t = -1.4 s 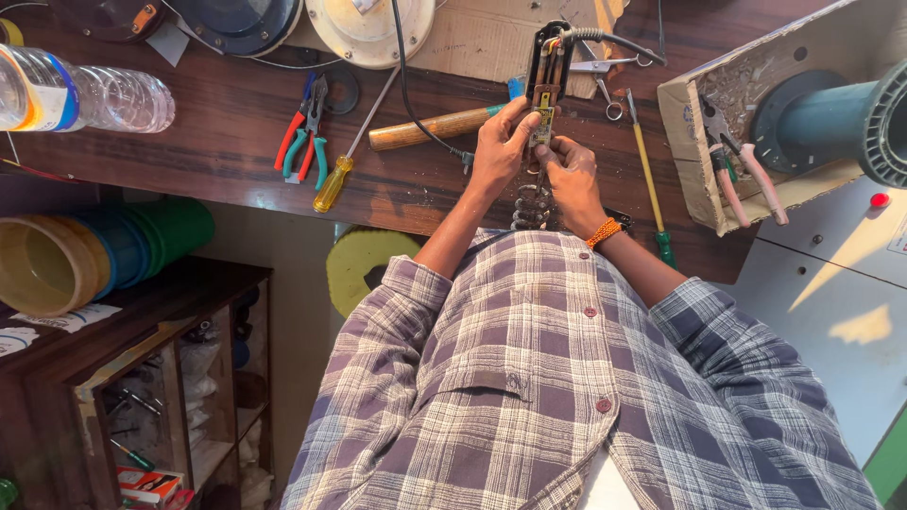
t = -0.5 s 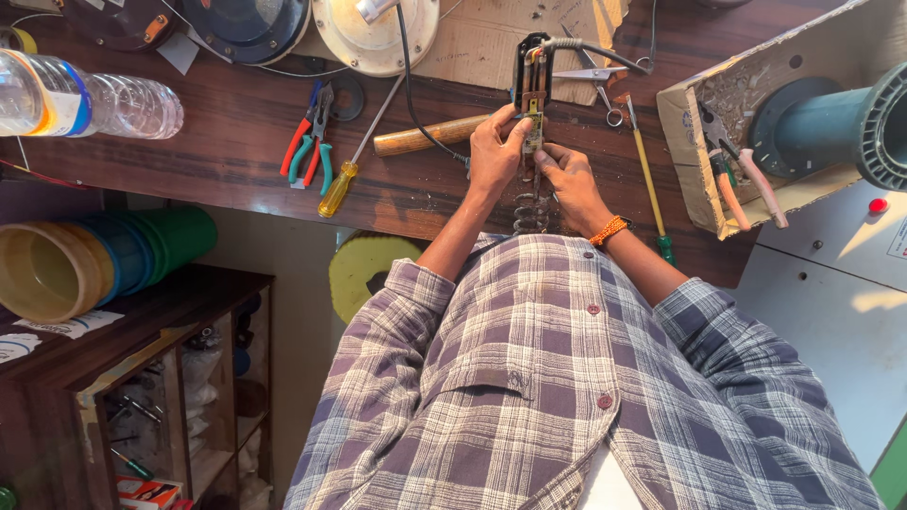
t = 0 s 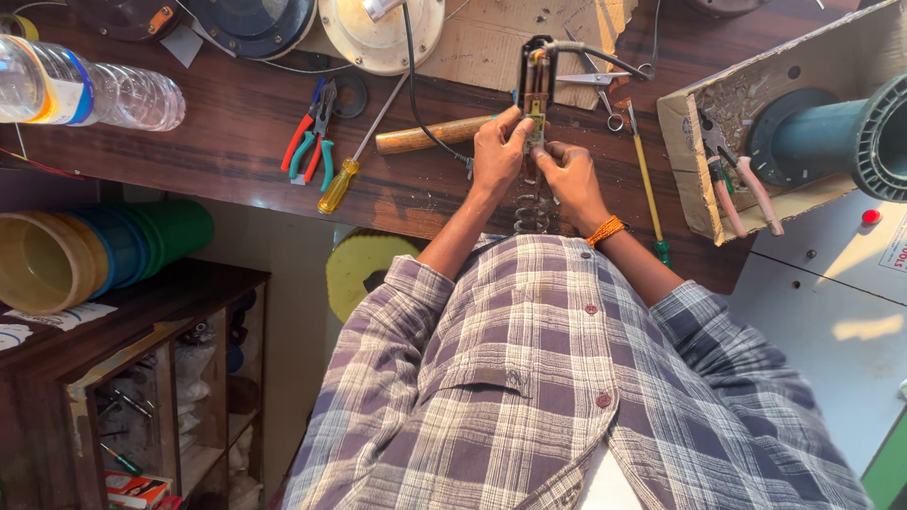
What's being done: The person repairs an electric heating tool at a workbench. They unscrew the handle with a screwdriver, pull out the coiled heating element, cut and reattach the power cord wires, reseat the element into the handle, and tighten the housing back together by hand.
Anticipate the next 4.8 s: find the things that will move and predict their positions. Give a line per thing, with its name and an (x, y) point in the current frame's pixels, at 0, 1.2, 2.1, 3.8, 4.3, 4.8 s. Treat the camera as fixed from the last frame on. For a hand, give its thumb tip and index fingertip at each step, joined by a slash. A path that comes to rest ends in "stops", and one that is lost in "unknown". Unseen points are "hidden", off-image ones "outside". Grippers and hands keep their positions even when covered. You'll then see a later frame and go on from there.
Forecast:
immersion heater with coil, black handle and cord: (534, 127) (557, 137) (541, 142) stops
left hand: (531, 120)/(536, 113) (556, 139)/(528, 73) (569, 74)/(571, 52) (552, 101)/(570, 81) (581, 69)/(584, 51) (573, 64)/(588, 55)
right hand: (536, 152)/(532, 167) (604, 28)/(600, 31) (576, 42)/(580, 29) unknown

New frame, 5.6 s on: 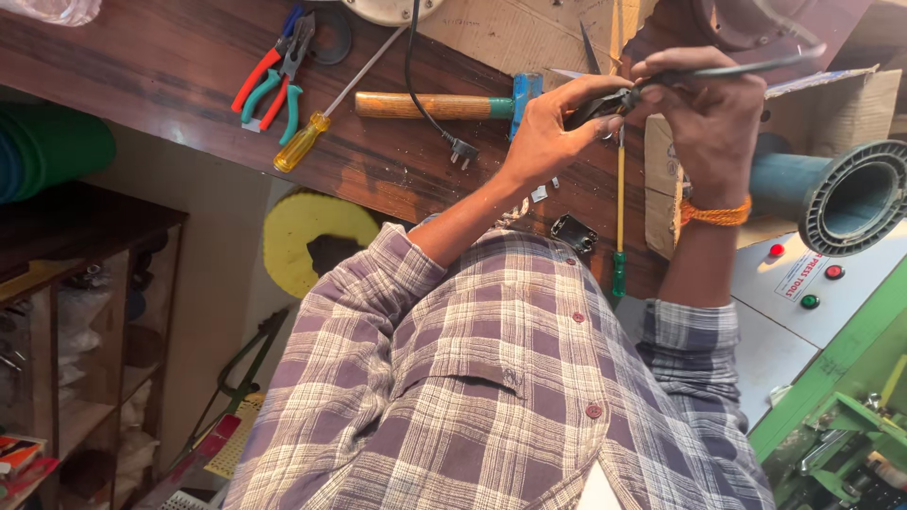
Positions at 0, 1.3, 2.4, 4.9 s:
immersion heater with coil, black handle and cord: (570, 142) (490, 123) (468, 119) hidden
black plastic handle cover: (572, 234) (572, 234) (572, 234) (540, 240)
small bent metal clip: (554, 181) (531, 157) (556, 142) (587, 156)
left hand: (619, 123)/(626, 85) (509, 23)/(516, 24) (426, 16)/(445, 43) unknown
right hand: (646, 93)/(655, 73) (535, 167)/(543, 163) (554, 139)/(548, 145) (543, 254)/(531, 224)

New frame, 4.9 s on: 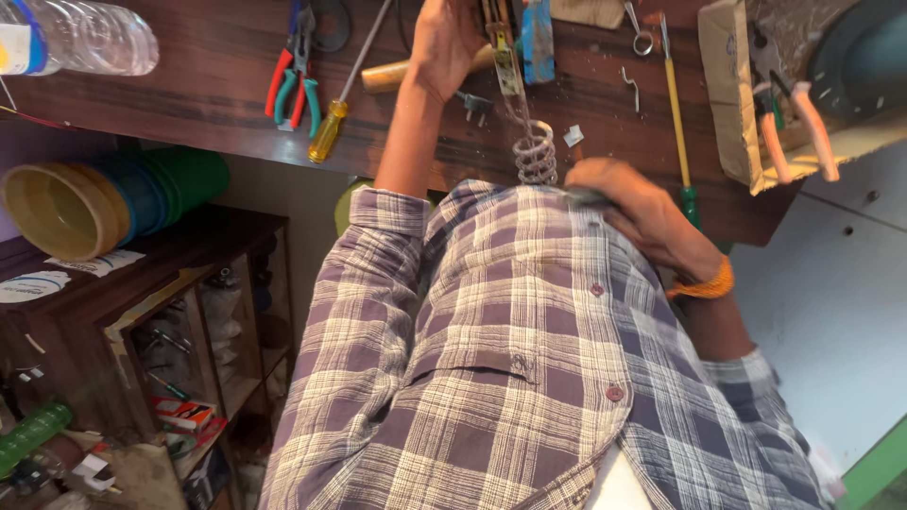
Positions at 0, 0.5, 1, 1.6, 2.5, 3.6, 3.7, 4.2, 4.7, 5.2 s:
black plastic handle cover: (585, 195) (719, 91) (696, 108) (648, 191) (617, 200) (650, 166) (663, 154) (690, 131) (672, 137) (690, 113)
right hand: (604, 210)/(584, 177) (702, 139)/(761, 36) (758, 100)/(692, 72) (645, 211)/(642, 163) (628, 225)/(617, 188) (669, 163)/(645, 127) (693, 145)/(669, 108) (736, 119)/(700, 85) (714, 127)/(675, 98) (731, 117)/(694, 92)

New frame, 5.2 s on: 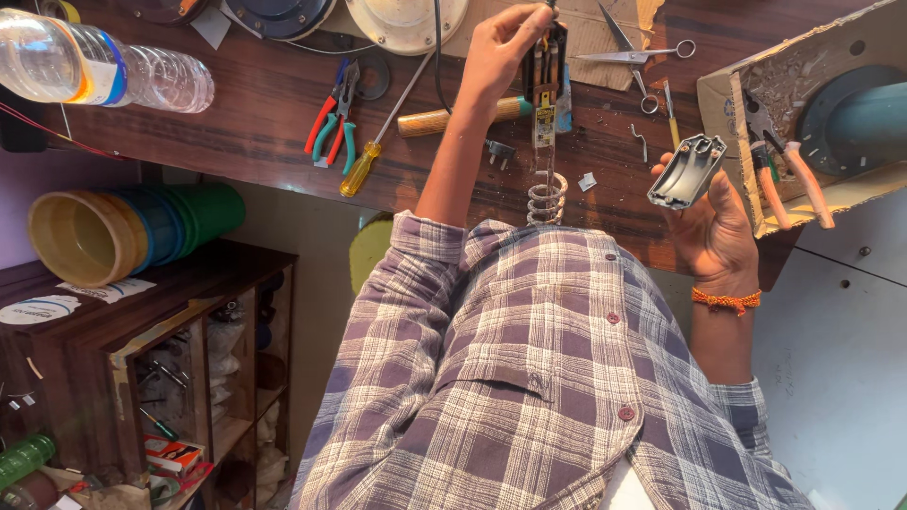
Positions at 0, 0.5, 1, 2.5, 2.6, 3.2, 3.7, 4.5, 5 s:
immersion heater with coil, black handle and cord: (544, 125) (550, 132) (558, 133) (587, 135) (590, 136) (604, 138) (612, 135) (613, 146) (607, 146)
black plastic handle cover: (687, 171) (689, 176) (696, 159) (616, 74) (618, 75) (646, 86) (662, 116) (677, 117) (647, 102)
left hand: (546, 17)/(557, 13) (541, 58)/(552, 27) (552, 64)/(566, 37) (595, 69)/(607, 44) (593, 66)/(609, 44) (619, 82)/(635, 57) (628, 90)/(646, 66) (641, 95)/(659, 68) (639, 111)/(649, 63)
right hand: (725, 176)/(690, 153) (730, 179)/(691, 156) (738, 166)/(700, 144) (583, 92)/(642, 46) (585, 90)/(647, 46) (623, 104)/(674, 64) (668, 114)/(685, 77) (696, 118)/(703, 74) (622, 121)/(677, 69)

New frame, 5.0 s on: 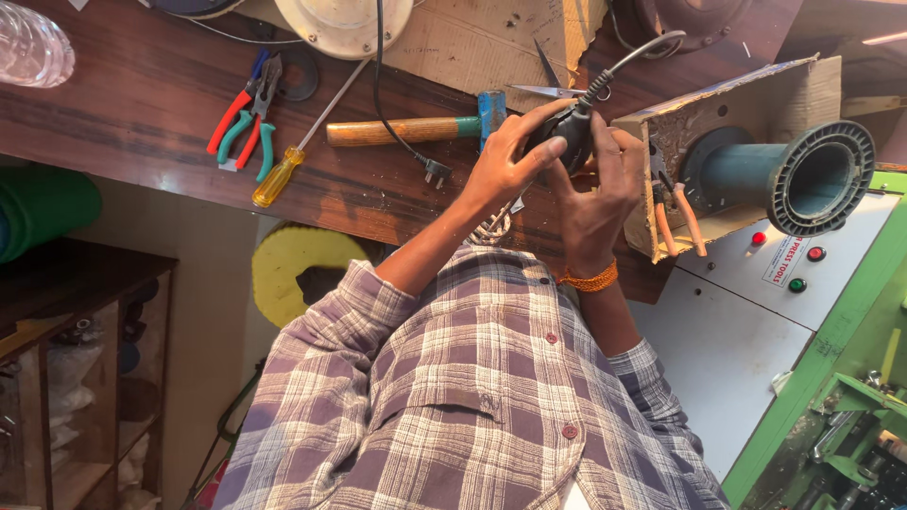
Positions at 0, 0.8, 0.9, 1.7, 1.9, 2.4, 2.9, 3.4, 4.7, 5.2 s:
immersion heater with coil, black handle and cord: (531, 173) (513, 165) (509, 170) (492, 168) (492, 173) (489, 182) (487, 179) (487, 161) (503, 148) (512, 180)
black plastic handle cover: (567, 137) (536, 125) (536, 124) (511, 117) (509, 125) (504, 143) (472, 152) (483, 116) (535, 109) (543, 148)
left hand: (561, 145)/(569, 102) (544, 126)/(541, 88) (534, 125)/(535, 90) (511, 112)/(508, 79) (514, 120)/(520, 90) (495, 141)/(516, 119) (444, 150)/(469, 126) (488, 125)/(472, 87) (541, 132)/(542, 74) (554, 170)/(555, 119)
right hand: (546, 152)/(593, 112) (534, 143)/(569, 98) (535, 148)/(561, 105) (523, 147)/(502, 125) (519, 157)/(500, 123) (550, 161)/(494, 112) (509, 157)/(469, 112) (470, 131)/(493, 103) (620, 112)/(616, 82) (573, 105)/(578, 98)

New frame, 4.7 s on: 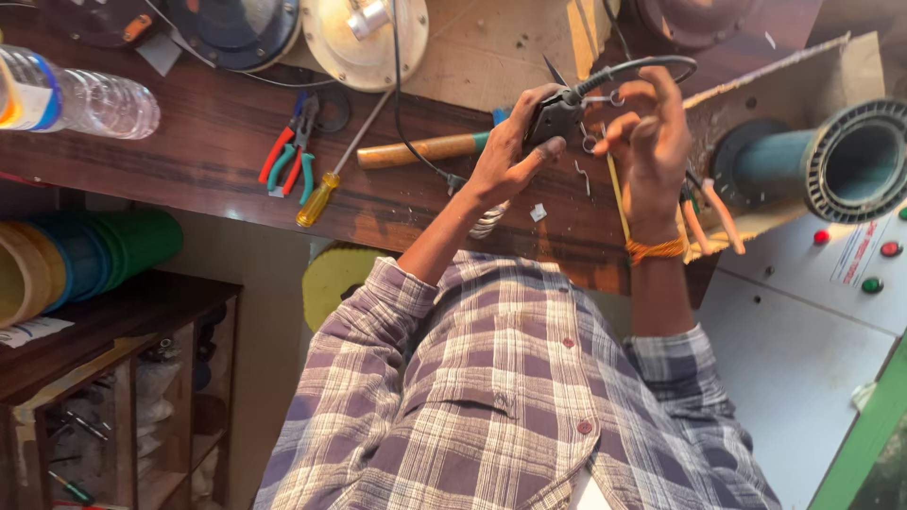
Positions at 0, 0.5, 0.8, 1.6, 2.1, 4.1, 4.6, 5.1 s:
immersion heater with coil, black handle and cord: (524, 162) (535, 190) (537, 183) (506, 172) (497, 155) hidden (479, 169) (479, 176)
black plastic handle cover: (553, 122) (564, 156) (560, 151) (524, 124) (491, 101) hidden (470, 129) (467, 140)
small bent metal clip: (582, 177) (582, 177) (582, 177) (582, 177) (582, 177) (566, 241) (565, 222) (546, 239)
left hand: (560, 143)/(557, 89) (576, 179)/(574, 130) (581, 169)/(569, 132) (523, 100)/(529, 100) (478, 63)/(480, 70) unknown
right hand: (633, 118)/(630, 89) (589, 115)/(594, 108) (580, 113)/(590, 102) (519, 161)/(523, 123) (504, 163)/(492, 175) (569, 251)/(570, 244) (569, 231)/(568, 227) (555, 234)/(536, 241)

